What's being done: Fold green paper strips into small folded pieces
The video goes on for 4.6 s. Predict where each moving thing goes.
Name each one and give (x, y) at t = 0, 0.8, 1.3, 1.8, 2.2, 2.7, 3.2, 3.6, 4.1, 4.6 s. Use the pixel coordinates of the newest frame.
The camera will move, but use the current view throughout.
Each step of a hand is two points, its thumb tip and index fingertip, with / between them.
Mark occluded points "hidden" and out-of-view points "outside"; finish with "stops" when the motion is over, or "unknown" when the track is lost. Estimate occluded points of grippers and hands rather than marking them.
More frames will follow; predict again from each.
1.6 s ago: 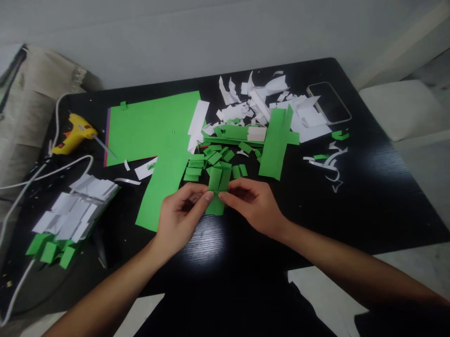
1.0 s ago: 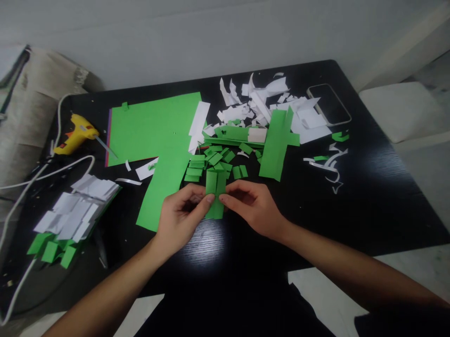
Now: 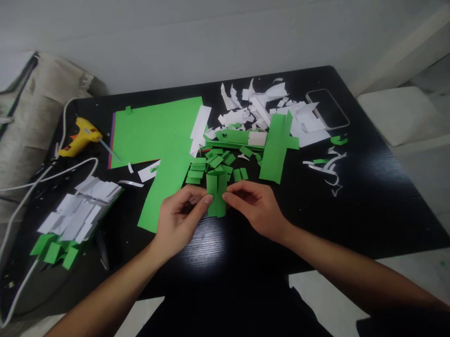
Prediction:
small green paper strip: (217, 195) (217, 195) (220, 205) (218, 201) (218, 204) (219, 205) (219, 206) stops
left hand: (210, 198)/(209, 202) (212, 204)/(212, 201) (215, 202)/(212, 184) (212, 196)/(213, 188) (214, 200)/(216, 191) (212, 200)/(213, 195) (212, 199)/(215, 196) stops
right hand: (219, 197)/(223, 198) (218, 208)/(222, 200) (222, 199)/(217, 195) (218, 198)/(220, 187) (219, 202)/(220, 191) (219, 200)/(220, 193) (218, 201)/(219, 195) (219, 201)/(220, 195) (219, 200)/(218, 196) (219, 198)/(219, 200)

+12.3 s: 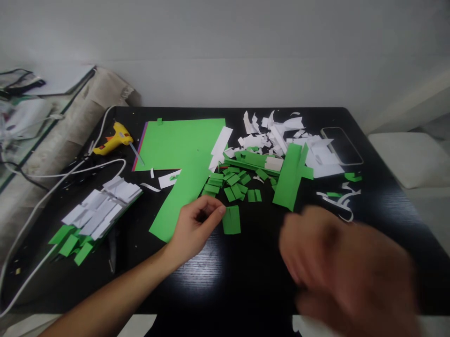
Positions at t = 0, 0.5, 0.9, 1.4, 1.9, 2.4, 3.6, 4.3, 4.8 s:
small green paper strip: (231, 220) (231, 226) (233, 218) (233, 220) (234, 216) (238, 212) (229, 212) (236, 222) (238, 218)
left hand: (224, 207)/(223, 213) (226, 209)/(223, 217) (233, 214)/(230, 216) (232, 213)/(227, 203) (227, 210)/(233, 206) (229, 213)/(231, 209) (213, 193)/(213, 201) (227, 215)/(233, 215) (230, 219)/(232, 214)
right hand: (292, 286)/(305, 281) (244, 227)/(234, 219) (237, 217)/(239, 206) (239, 213)/(239, 209) (240, 222)/(238, 208) (240, 213)/(238, 201) (235, 229)/(233, 212) (239, 220)/(235, 214) (239, 221)/(241, 215)

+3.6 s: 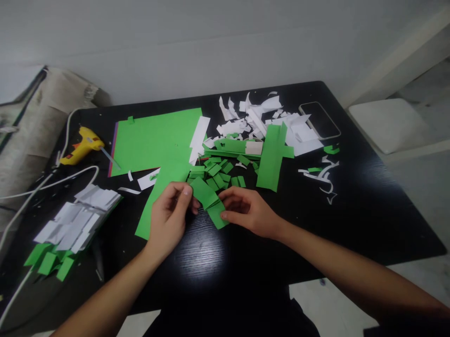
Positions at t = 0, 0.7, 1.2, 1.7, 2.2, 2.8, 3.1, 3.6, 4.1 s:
small green paper strip: (211, 203) (219, 212) (220, 208) (218, 207) stops
left hand: (191, 187)/(194, 195) (209, 206)/(214, 205) (213, 210)/(214, 205) (212, 204)/(209, 205) (213, 204)/(209, 206) (217, 207)/(211, 200) (215, 205)/(210, 203) (216, 206)/(209, 211) (216, 205)/(214, 202)
right hand: (219, 219)/(217, 202) (221, 209)/(217, 204) (221, 210)/(223, 204) (217, 206)/(226, 200) (218, 206)/(222, 198) (220, 208)/(225, 190) (219, 206)/(220, 197) (218, 210)/(218, 199) (218, 212)/(217, 193)

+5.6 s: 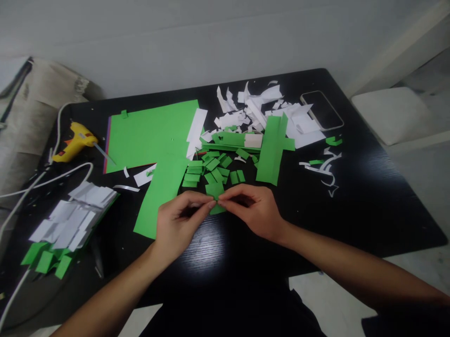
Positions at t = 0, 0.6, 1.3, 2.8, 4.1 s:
left hand: (212, 203)/(212, 202) (213, 205)/(209, 206) (213, 203)/(210, 206) (205, 202)/(210, 199) (215, 206)/(213, 189)
right hand: (218, 203)/(219, 201) (219, 203)/(222, 202) (217, 205)/(225, 188) (220, 205)/(218, 198) (219, 201)/(216, 195)

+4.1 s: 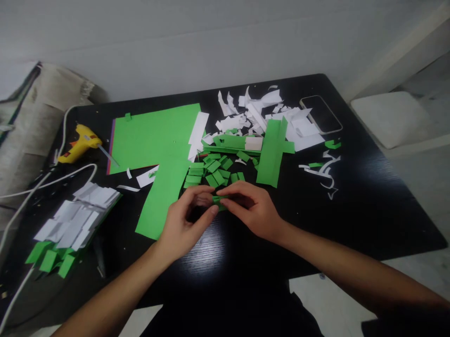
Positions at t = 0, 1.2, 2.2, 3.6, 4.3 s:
left hand: (216, 207)/(214, 191) (214, 204)/(213, 199) (212, 201)/(214, 197) (214, 205)/(215, 204) (212, 205)/(213, 205)

